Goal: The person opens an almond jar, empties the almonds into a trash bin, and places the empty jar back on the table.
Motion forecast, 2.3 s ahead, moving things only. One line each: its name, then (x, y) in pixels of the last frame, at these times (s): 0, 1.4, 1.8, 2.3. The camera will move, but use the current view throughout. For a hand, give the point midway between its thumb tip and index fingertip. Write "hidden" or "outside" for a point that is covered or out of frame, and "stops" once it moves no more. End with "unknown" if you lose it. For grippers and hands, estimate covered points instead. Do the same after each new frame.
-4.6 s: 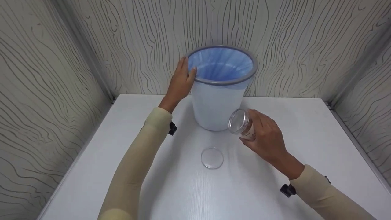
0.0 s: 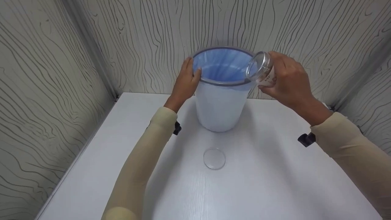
clear plastic almond jar: (265, 71) (262, 59) (262, 57) (259, 56)
right hand: (268, 76) (266, 62) (265, 61) (263, 60)

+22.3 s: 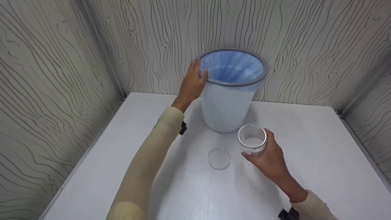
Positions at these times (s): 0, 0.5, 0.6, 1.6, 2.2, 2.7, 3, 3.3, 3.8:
clear plastic almond jar: (252, 141) (249, 147) (248, 148) (245, 155) (245, 158) (246, 160) (246, 160) (245, 159) (243, 157)
right hand: (256, 147) (253, 153) (252, 154) (248, 161) (247, 163) (249, 164) (249, 164) (248, 163) (247, 161)

